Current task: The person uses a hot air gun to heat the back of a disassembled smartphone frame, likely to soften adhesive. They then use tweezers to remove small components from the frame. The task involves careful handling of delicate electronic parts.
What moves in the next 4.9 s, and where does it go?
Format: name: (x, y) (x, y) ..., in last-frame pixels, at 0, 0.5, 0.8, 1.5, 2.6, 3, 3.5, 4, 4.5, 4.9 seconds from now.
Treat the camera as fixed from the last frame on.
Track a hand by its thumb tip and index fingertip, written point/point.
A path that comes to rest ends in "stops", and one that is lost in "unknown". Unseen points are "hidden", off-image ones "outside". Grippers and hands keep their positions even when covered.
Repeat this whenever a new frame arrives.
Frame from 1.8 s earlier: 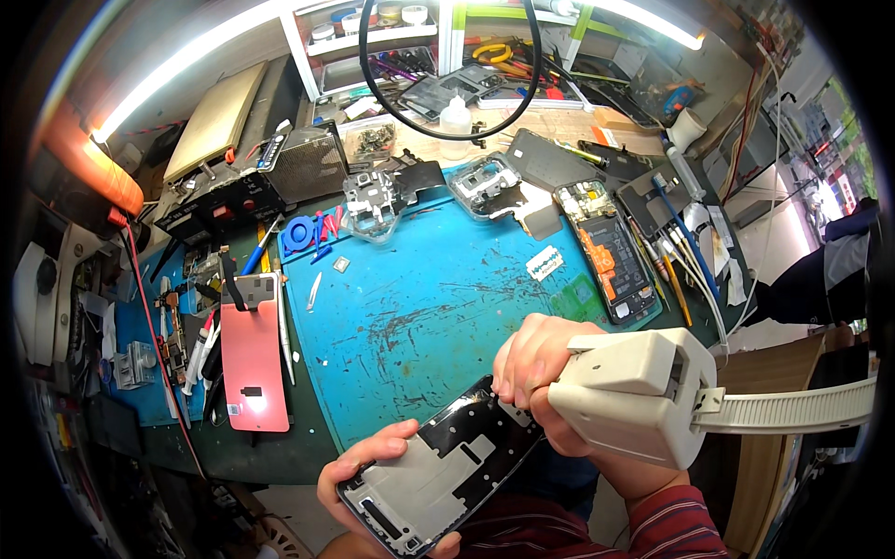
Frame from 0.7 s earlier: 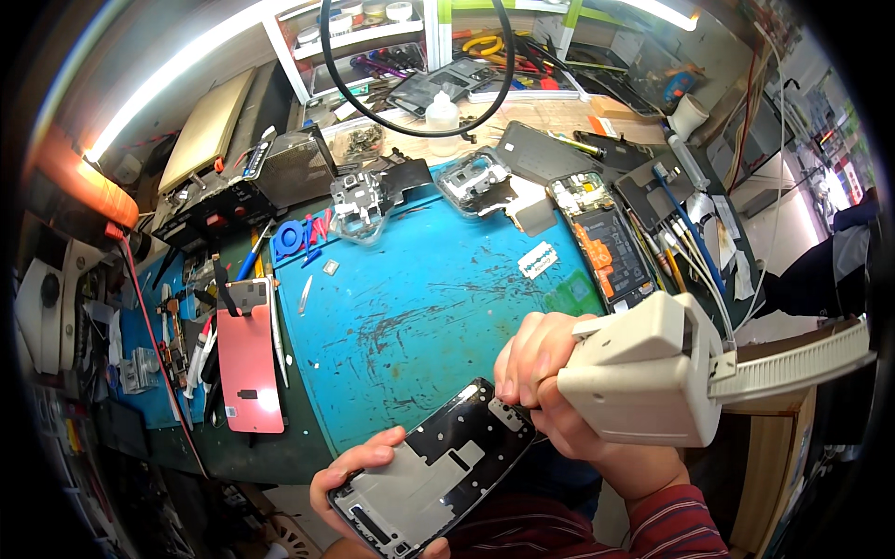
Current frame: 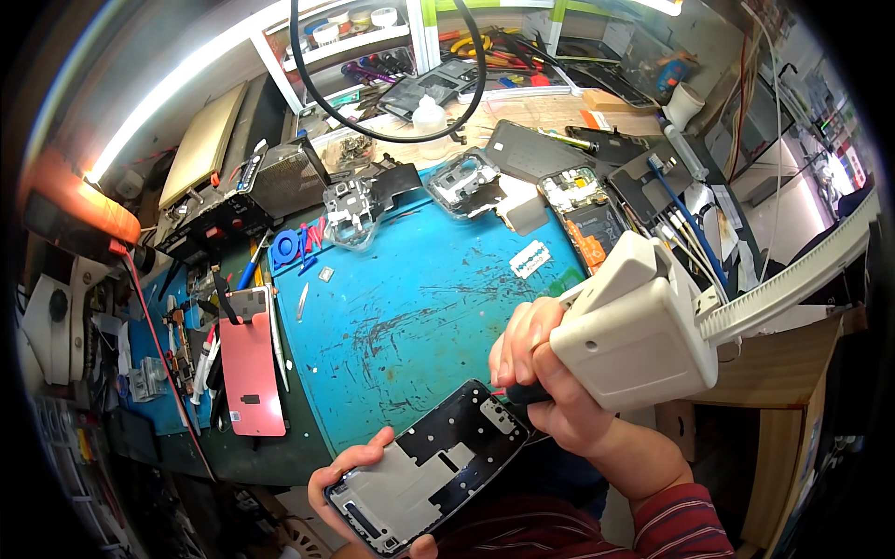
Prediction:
cream glue dispenser gun with red tip: (636, 333) (677, 305) (671, 335) (646, 314) (647, 344) (648, 343) (649, 340) (652, 339) stops
left hand: (443, 550)/(324, 451) (439, 551)/(321, 454) (427, 553)/(324, 451) (423, 548)/(325, 448) (435, 554)/(328, 453) unknown
right hand: (517, 355)/(522, 351) (618, 327)/(587, 280) (628, 353)/(590, 302) (581, 332)/(552, 313) (568, 369)/(551, 352) (567, 368)/(548, 353) (565, 367)/(548, 357) (565, 367)/(552, 360) stops

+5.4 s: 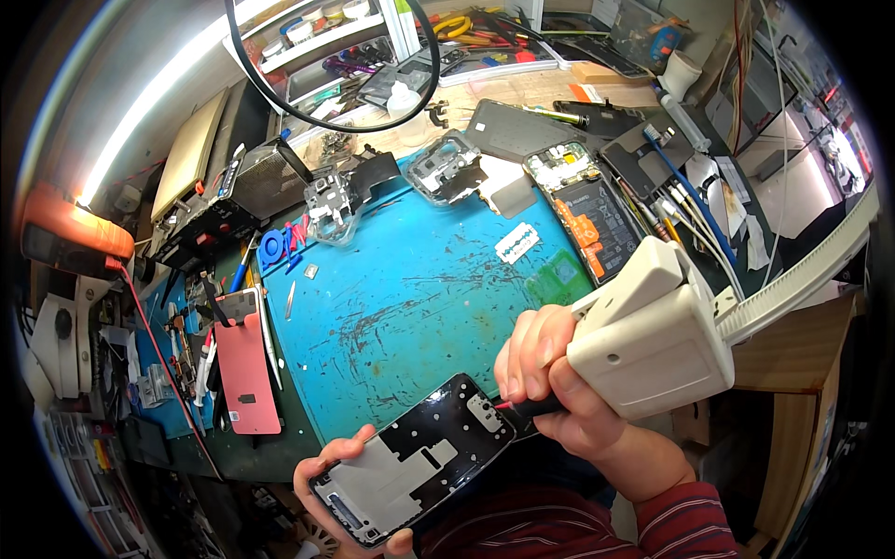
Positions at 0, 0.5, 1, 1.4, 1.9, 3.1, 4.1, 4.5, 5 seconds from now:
black and grey smartphone frame: (413, 460) (412, 460) (412, 466) (411, 478) (400, 468) stops
cream glue dispenser gun with red tip: (652, 335) (658, 335) (698, 350) (682, 464) (602, 441) (593, 435) (614, 433) (623, 432) (626, 429)
left hand: (420, 544)/(314, 446) (420, 544)/(308, 447) (426, 551)/(304, 456) (453, 556)/(295, 491) (467, 547)/(314, 481) (471, 546)/(314, 485) (467, 551)/(317, 479) (462, 550)/(315, 476) (457, 548)/(311, 477)
right hand: (548, 369)/(538, 365) (561, 375)/(548, 368) (633, 391)/(605, 350) (593, 502)/(580, 450) (504, 481)/(502, 418) (482, 460)/(491, 416) (486, 455)/(497, 426) (478, 444)/(497, 432) (482, 442)/(501, 430)

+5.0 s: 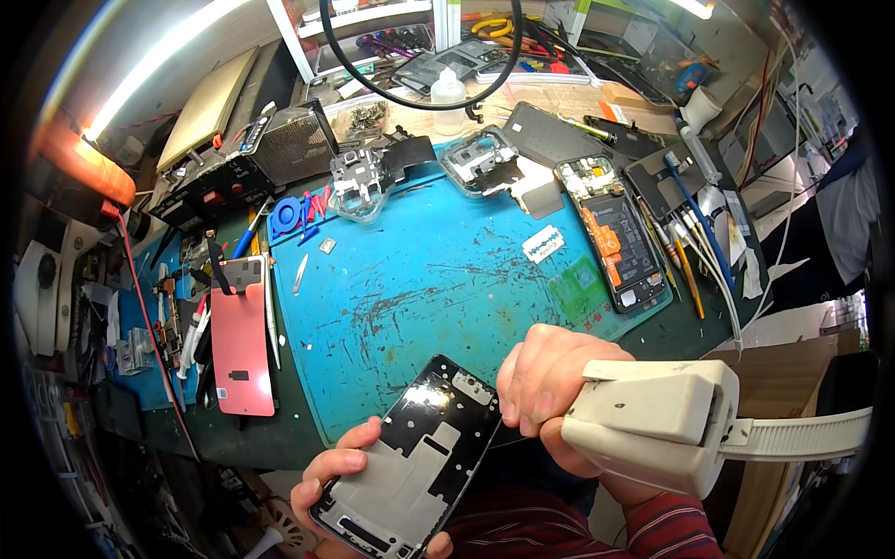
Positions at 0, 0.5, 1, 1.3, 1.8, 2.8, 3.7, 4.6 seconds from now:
black and grey smartphone frame: (410, 458) (410, 460) (412, 460) (413, 460) (429, 466) (475, 465) (474, 504) (484, 482)
cream glue dispenser gun with red tip: (653, 422) (658, 420) (664, 417) (662, 418) (654, 430) (591, 458) (747, 424) (608, 480)
left hand: (466, 544)/(312, 466) (464, 542)/(314, 468) (467, 545)/(313, 465) (478, 551)/(318, 466) (492, 538)/(328, 507) (498, 532)/(394, 533) (412, 534)/(515, 439) (423, 505)/(533, 450)
right hand: (510, 434)/(536, 421) (524, 441)/(540, 419) (551, 448)/(555, 412) (544, 452)/(552, 416) (526, 434)/(547, 420) (547, 515)/(513, 469) (650, 464)/(624, 383) (520, 491)/(529, 434)

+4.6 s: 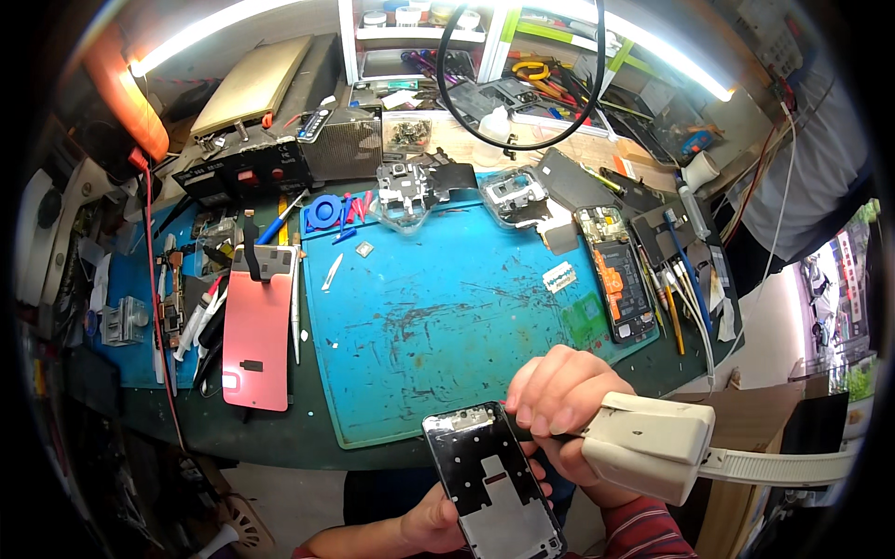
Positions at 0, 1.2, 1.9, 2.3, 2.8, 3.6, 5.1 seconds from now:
black and grey smartphone frame: (492, 485) (457, 524) (475, 510) (453, 510) stops
cream glue dispenser gun with red tip: (647, 446) (508, 342) (491, 336) stops
left hand: (444, 504)/(531, 460) outside/(497, 478) (457, 543)/(498, 457) (440, 550)/(473, 461) (441, 556)/(485, 484) (443, 556)/(482, 483) (438, 553)/(465, 465)
right hand: (566, 472)/(564, 429) (534, 381)/(549, 303) (674, 322)/(661, 296) (525, 516)/(518, 484) (474, 484)/(467, 464) (470, 472)/(462, 458) (511, 470)/(509, 459)

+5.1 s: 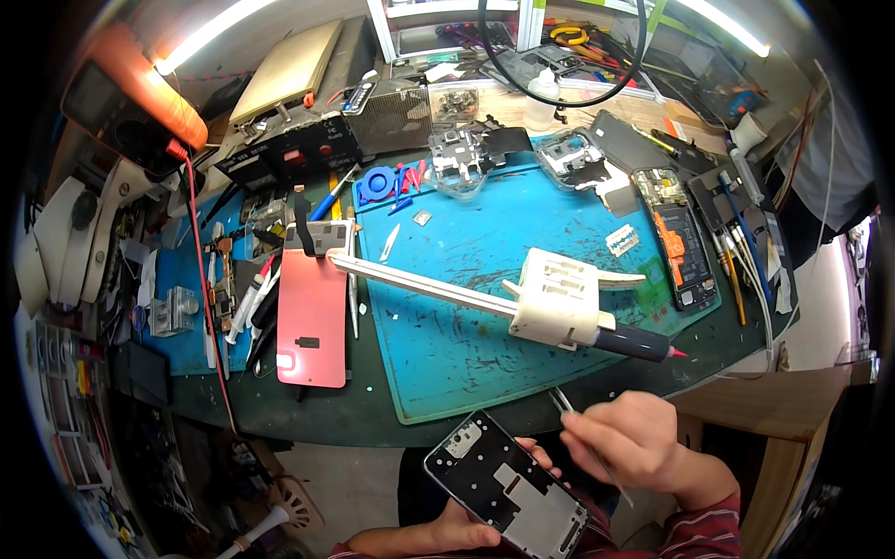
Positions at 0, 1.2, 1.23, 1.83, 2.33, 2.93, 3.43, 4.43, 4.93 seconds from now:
black and grey smartphone frame: (505, 486) (506, 492) (507, 490) (483, 494) (537, 472) (533, 469) (536, 468) (530, 468) (527, 468)
cream glue dispenser gun with red tip: (555, 299) (555, 299) (555, 299) (624, 269) (788, 456) (635, 463) (620, 445) (610, 447) (605, 450)
metal tweezers: (590, 444) (733, 238) (729, 230) hidden hidden hidden hidden hidden hidden
left hand: (492, 533)/(525, 440) (488, 460)/(523, 449) (488, 458)/(524, 449) (456, 533)/(510, 433) (510, 507)/(563, 417) (502, 514)/(565, 433) (505, 513)/(559, 433) (510, 513)/(564, 438) (514, 512)/(566, 442)
right hand: (573, 445)/(572, 433) (754, 244)/(746, 213) (755, 242)/(747, 209) (644, 296)/(661, 211) (691, 415)/(723, 328) (588, 472)/(591, 421) (568, 451)/(577, 411) (546, 452)/(561, 421) (547, 442)/(573, 429)

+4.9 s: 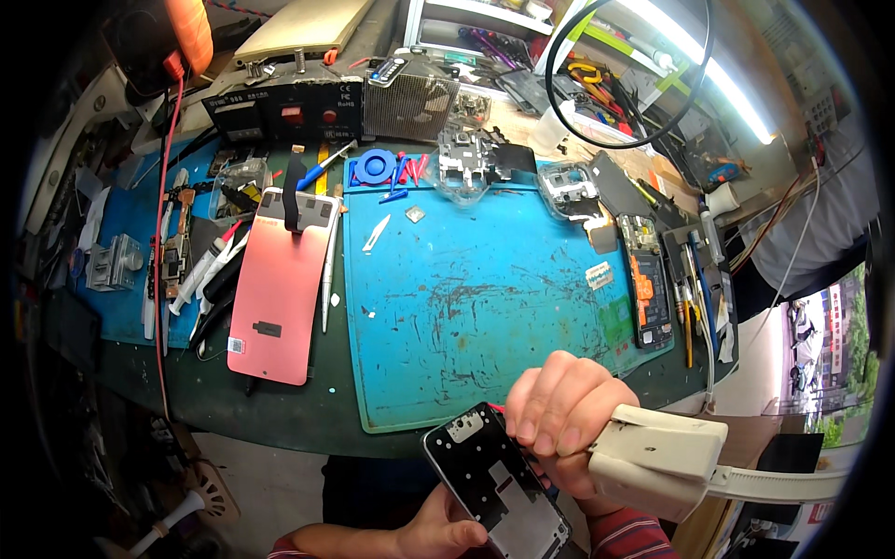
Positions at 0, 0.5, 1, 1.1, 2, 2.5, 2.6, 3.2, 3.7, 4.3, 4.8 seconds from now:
cream glue dispenser gun with red tip: (657, 460) (657, 462) (656, 463) (657, 464) (660, 467) (658, 466) (656, 466) (660, 468) (664, 471) (666, 477) (669, 483)
left hand: (494, 527)/(528, 460) (502, 528)/(533, 466) (504, 529)/(533, 454) (507, 527)/(533, 452) (504, 525)/(529, 456) (504, 522)/(526, 455) (502, 522)/(525, 456) (500, 522)/(519, 461) (496, 523)/(515, 464) stops
right hand: (561, 460)/(573, 448) (560, 468)/(574, 450) (550, 460)/(573, 449) (549, 457)/(572, 452) (552, 458)/(578, 458) (555, 458)/(578, 456) (552, 459)/(576, 457) (558, 463)/(581, 461) (565, 468)/(588, 466) (569, 476)/(591, 473) (571, 479)/(596, 478)

